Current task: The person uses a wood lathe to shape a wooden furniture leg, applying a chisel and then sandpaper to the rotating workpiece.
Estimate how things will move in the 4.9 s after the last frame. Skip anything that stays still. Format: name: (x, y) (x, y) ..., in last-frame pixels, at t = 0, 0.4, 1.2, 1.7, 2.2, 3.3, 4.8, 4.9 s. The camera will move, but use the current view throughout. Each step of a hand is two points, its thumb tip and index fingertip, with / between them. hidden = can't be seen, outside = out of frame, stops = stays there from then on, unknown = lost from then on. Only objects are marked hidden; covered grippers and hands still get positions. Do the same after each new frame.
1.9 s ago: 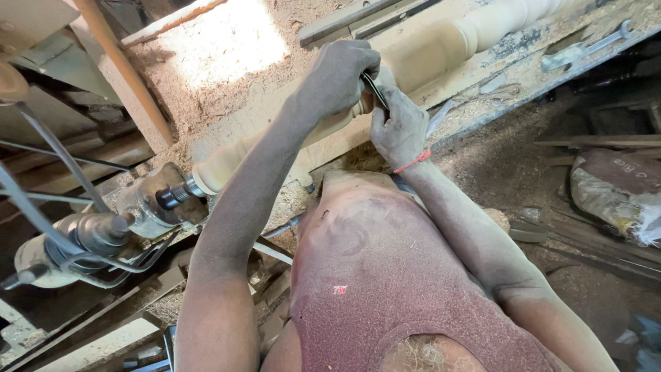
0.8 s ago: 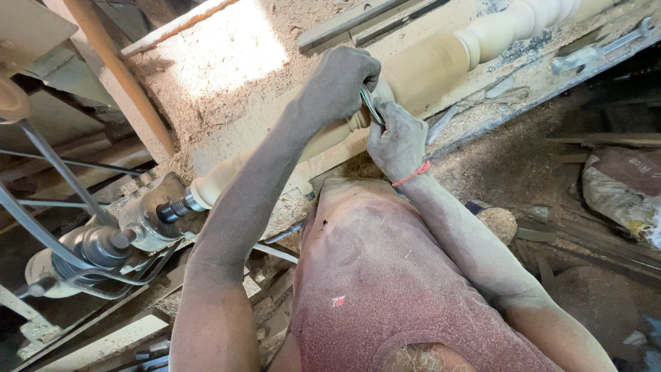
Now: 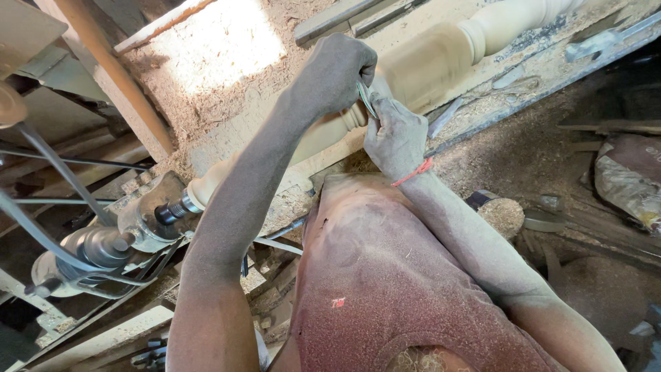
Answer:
folded green-backed sandpaper: (367, 99) (366, 99) (440, 114) (435, 132) (384, 109) (373, 115) stops
left hand: (353, 77)/(358, 79) (349, 76)/(355, 83) (350, 96)/(347, 75) (369, 125)/(363, 78) (370, 119)/(359, 73) (371, 124)/(377, 107) (366, 108)/(367, 97) (365, 109)/(368, 99)
right hand: (370, 114)/(371, 98) (368, 113)/(367, 104) (442, 125)/(443, 108) (438, 144)/(439, 131) (393, 137)/(398, 108) (381, 132)/(383, 102) (382, 130)/(376, 107) (382, 133)/(377, 105)

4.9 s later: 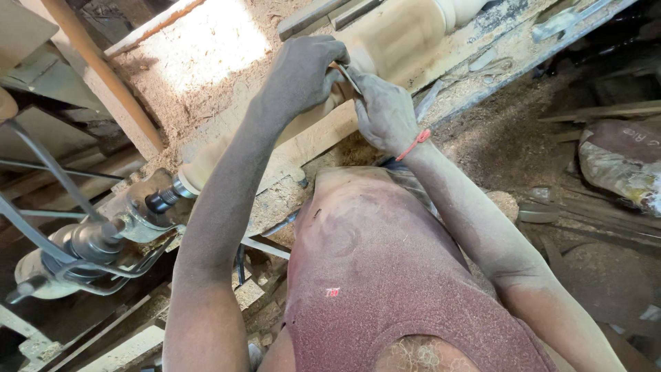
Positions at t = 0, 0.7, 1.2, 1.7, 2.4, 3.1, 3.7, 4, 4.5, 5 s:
folded green-backed sandpaper: (350, 79) (348, 82) (342, 77) (341, 74) (340, 72) (336, 66) (337, 69) (339, 72) (337, 73) (346, 60)
left hand: (340, 75)/(341, 64) (339, 76)/(340, 70) (343, 69)/(338, 67) (343, 73)/(333, 68) (337, 70)/(337, 65) (340, 66)/(338, 63) (338, 64)/(340, 65) (336, 68)/(335, 69) (329, 67)/(328, 73) (343, 61)/(330, 50)
right hand: (358, 99)/(351, 71) (365, 110)/(364, 100) (363, 108)/(355, 85) (361, 111)/(354, 78) (361, 104)/(358, 64) (357, 96)/(357, 77) (361, 93)/(358, 72) (363, 88)/(356, 68) (362, 88)/(358, 76) (357, 78)/(351, 70)

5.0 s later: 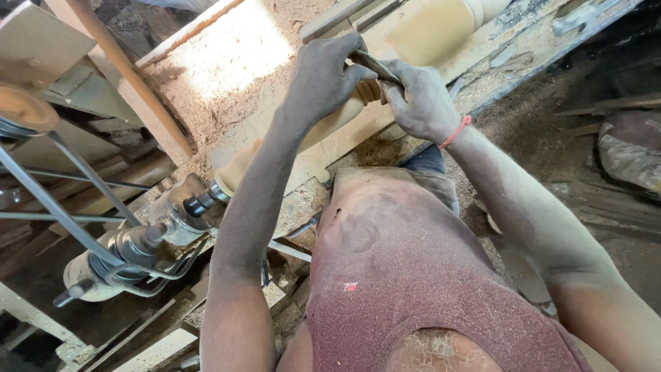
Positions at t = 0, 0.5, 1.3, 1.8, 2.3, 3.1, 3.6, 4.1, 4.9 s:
folded green-backed sandpaper: (376, 67) (371, 79) (367, 82) (367, 81) (365, 80) (369, 80) (371, 85) (358, 103) (362, 106)
left hand: (372, 68)/(359, 58) (365, 79)/(355, 73) (358, 72)/(359, 71) (359, 67)/(361, 65) (361, 68)/(359, 67) (365, 79)/(355, 72) (348, 74)/(357, 72) (351, 88)/(352, 84) (350, 92)/(352, 88)
right hand: (387, 84)/(380, 77) (375, 95)/(378, 82) (373, 95)/(368, 73) (372, 92)/(367, 70) (371, 92)/(367, 67) (374, 92)/(367, 73) (382, 102)/(372, 76) (369, 120)/(365, 82) (372, 120)/(364, 89)

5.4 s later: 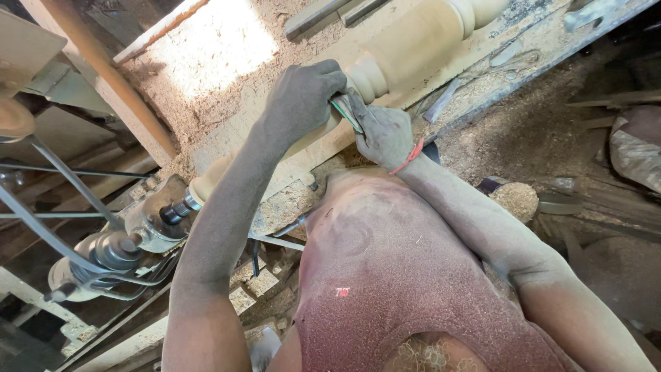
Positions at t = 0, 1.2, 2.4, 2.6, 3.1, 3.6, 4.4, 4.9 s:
folded green-backed sandpaper: (348, 112) (370, 105) (390, 136) (390, 114) (390, 130) (403, 136) (388, 125) (380, 113)
left hand: (331, 96)/(337, 93) (356, 117)/(360, 85) (374, 132)/(380, 108) (391, 133)/(385, 118) (374, 137)/(372, 133) (383, 138)/(386, 132) (360, 106)/(364, 102) (380, 105)/(366, 95)
right hand: (359, 127)/(351, 90) (393, 111)/(389, 99) (392, 156)/(399, 129) (389, 142)/(400, 108) (393, 138)/(399, 128) (399, 146)/(398, 132) (391, 129)/(385, 116) (386, 119)/(382, 96)

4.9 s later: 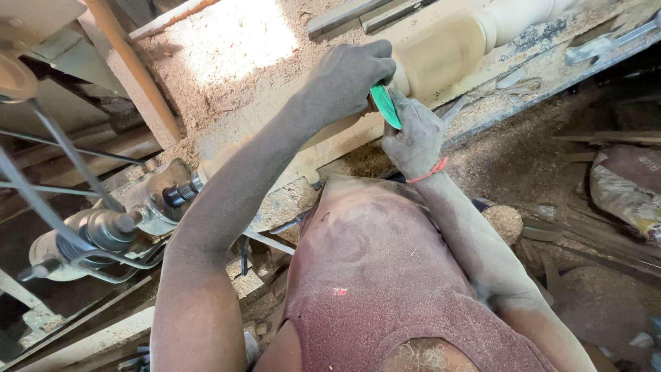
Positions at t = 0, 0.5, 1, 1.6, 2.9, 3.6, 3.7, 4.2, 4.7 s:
folded green-backed sandpaper: (385, 105) (382, 110) (384, 113) (378, 111) (381, 91) (367, 100) (364, 104) (362, 108) (362, 102)
left hand: (385, 98)/(374, 85) (376, 88)/(374, 87) (373, 94)/(373, 91) (365, 101)/(368, 92) (364, 76)/(369, 75) (366, 84)/(363, 82) (362, 89)/(360, 86) (360, 90)/(358, 90) (358, 91)/(355, 88)
right hand: (389, 114)/(390, 88) (388, 121)/(388, 88) (388, 117)/(384, 91) (380, 111)/(374, 92) (393, 103)/(384, 83) (373, 110)/(370, 80) (371, 112)/(366, 82) (369, 116)/(365, 84) (365, 110)/(361, 84)

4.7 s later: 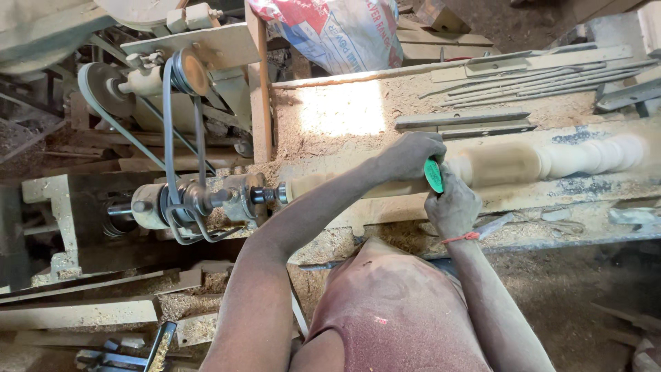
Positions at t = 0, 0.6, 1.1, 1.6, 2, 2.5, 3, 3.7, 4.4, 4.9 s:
folded green-backed sandpaper: (435, 176) (435, 174) (444, 174) (480, 184) (477, 189) (464, 193) (447, 193) (419, 197) (434, 194) (454, 186)
left hand: (435, 166)/(433, 163) (432, 167)/(436, 162) (446, 173)/(443, 162) (463, 171)/(471, 169) (454, 184)/(476, 163) (448, 186)/(466, 168) (446, 191)/(458, 163) (428, 190)/(429, 183) (436, 200)/(440, 186) (451, 184)/(452, 179)
right hand: (434, 183)/(440, 162) (436, 184)/(440, 166) (447, 181)/(449, 165) (484, 193)/(480, 180) (489, 193)/(482, 187) (468, 197)/(486, 173) (451, 205)/(438, 214) (424, 218)/(440, 196) (443, 209)/(446, 197) (456, 198)/(456, 188)

